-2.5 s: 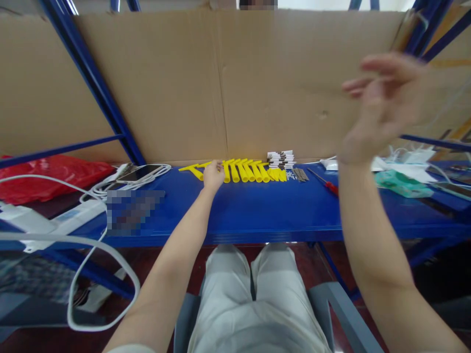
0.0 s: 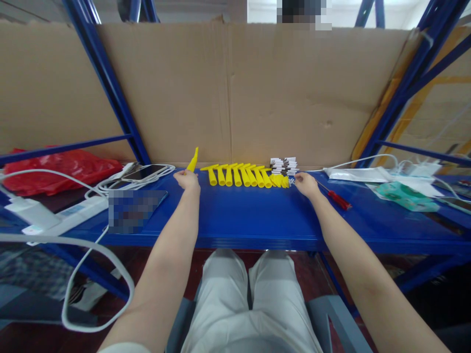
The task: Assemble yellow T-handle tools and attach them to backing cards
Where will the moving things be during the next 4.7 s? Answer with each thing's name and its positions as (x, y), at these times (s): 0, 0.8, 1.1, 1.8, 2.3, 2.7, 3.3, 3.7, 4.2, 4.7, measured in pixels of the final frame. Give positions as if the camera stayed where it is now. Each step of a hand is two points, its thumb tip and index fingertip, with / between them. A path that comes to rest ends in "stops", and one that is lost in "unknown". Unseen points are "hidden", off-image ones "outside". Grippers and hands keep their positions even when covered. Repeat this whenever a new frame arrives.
yellow T-shaped scraper handle: hidden (211, 155) (213, 165) (245, 182) (244, 182) (244, 183) (245, 184) (246, 185) (250, 190) (250, 189)
metal scraper blade: hidden hidden hidden hidden hidden hidden hidden hidden (312, 180) (276, 172)
right hand: (296, 181)/(292, 177) (296, 181)/(291, 178) (296, 181)/(291, 178) (296, 181)/(291, 178) (303, 179)/(297, 177) (305, 183)/(299, 181) (305, 185)/(308, 184) (307, 184)/(308, 183) (313, 185)/(313, 180) (288, 177)/(282, 173)

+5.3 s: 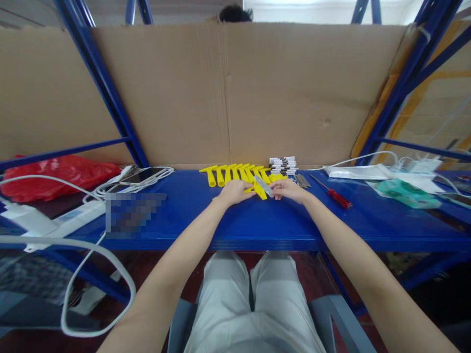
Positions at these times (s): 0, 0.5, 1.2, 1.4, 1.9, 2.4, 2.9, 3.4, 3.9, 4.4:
metal scraper blade: (263, 185) (267, 188) (269, 178) (265, 175) (261, 180) (259, 180) (258, 180) (268, 185) (271, 189) (270, 189)
left hand: (255, 193)/(253, 189) (255, 193)/(254, 186) (255, 193)/(253, 189) (255, 192)/(253, 190) (255, 189)/(252, 188) (252, 188)/(249, 186) (252, 189)/(255, 176) (259, 193)/(265, 185) stops
right hand: (270, 194)/(267, 190) (267, 194)/(272, 194) (271, 187)/(273, 185) (270, 184)/(275, 180) (268, 187)/(263, 187) (266, 191)/(261, 189) (267, 192)/(261, 189) (267, 179)/(267, 184) (266, 182)/(268, 186) (268, 183)/(268, 185)

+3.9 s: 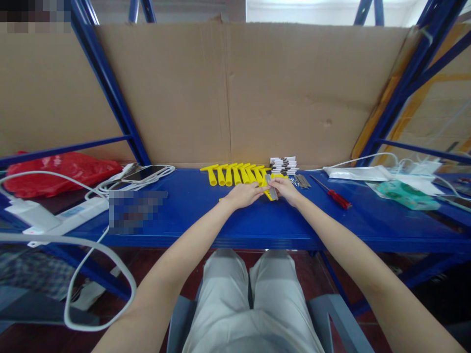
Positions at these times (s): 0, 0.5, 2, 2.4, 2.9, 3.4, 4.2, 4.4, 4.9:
metal scraper blade: (272, 188) (271, 189) (275, 192) (275, 191) (267, 185) (265, 183) stops

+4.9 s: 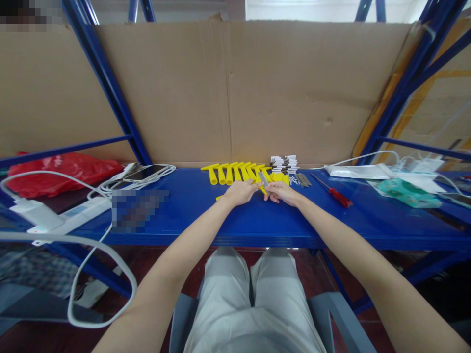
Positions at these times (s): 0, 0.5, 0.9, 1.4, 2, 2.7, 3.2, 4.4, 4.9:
right hand: (262, 187)/(266, 192) (262, 189)/(266, 193) (272, 179)/(271, 182) (291, 179)/(287, 179) (280, 183)/(279, 181) (280, 183)/(275, 181) (281, 182)/(278, 181) (284, 173)/(282, 166) (277, 179)/(278, 170)

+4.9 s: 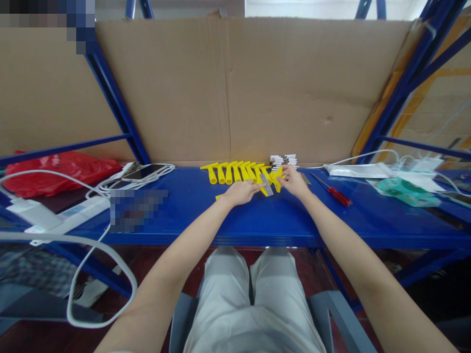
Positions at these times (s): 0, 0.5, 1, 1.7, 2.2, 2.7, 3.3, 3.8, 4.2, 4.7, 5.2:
small yellow clamp plate: (276, 178) (277, 181) (274, 180) (265, 186) stops
right hand: (276, 178)/(277, 169) (277, 181)/(280, 176) (274, 178)/(273, 173) (266, 180)/(265, 178) (266, 183)/(262, 182) (265, 185)/(266, 185) (262, 185)/(267, 185) (262, 187)/(265, 189) (261, 188)/(265, 191) (276, 178)/(277, 179) (297, 183)/(290, 182)

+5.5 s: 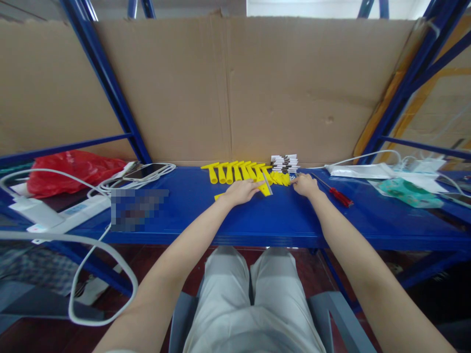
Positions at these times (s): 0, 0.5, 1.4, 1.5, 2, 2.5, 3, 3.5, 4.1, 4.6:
yellow T-shaped scraper handle: (249, 187) (248, 187) (246, 179) (247, 176) (246, 182) (247, 183) (246, 183) (246, 183) (249, 183) (246, 187)
metal scraper blade: (268, 183) (267, 183) (266, 174) (265, 172) hidden hidden hidden (262, 175) (264, 173) hidden
small yellow clamp plate: (264, 185) (264, 185) (262, 176) (261, 173) (261, 180) (261, 181) (261, 181) (259, 178) (259, 174) (257, 168)
small silver screw: hidden hidden (279, 174) (274, 169) (262, 177) (262, 179) hidden hidden hidden hidden
left hand: (258, 189)/(263, 181) (258, 189)/(263, 181) (255, 179)/(260, 171) (254, 176)/(260, 168) (254, 182)/(260, 174) (256, 184)/(261, 175) (255, 183)/(260, 175) (253, 181)/(258, 173) (252, 183)/(262, 179) (257, 173)/(257, 162)
right hand: (296, 183)/(289, 183) (295, 185)/(292, 185) (279, 176)/(279, 177) (276, 170)/(276, 171) (261, 179)/(262, 181) (263, 181)/(263, 183) (261, 181)/(262, 182) (259, 181)/(259, 179) (261, 182)/(262, 180) (304, 179)/(301, 180)

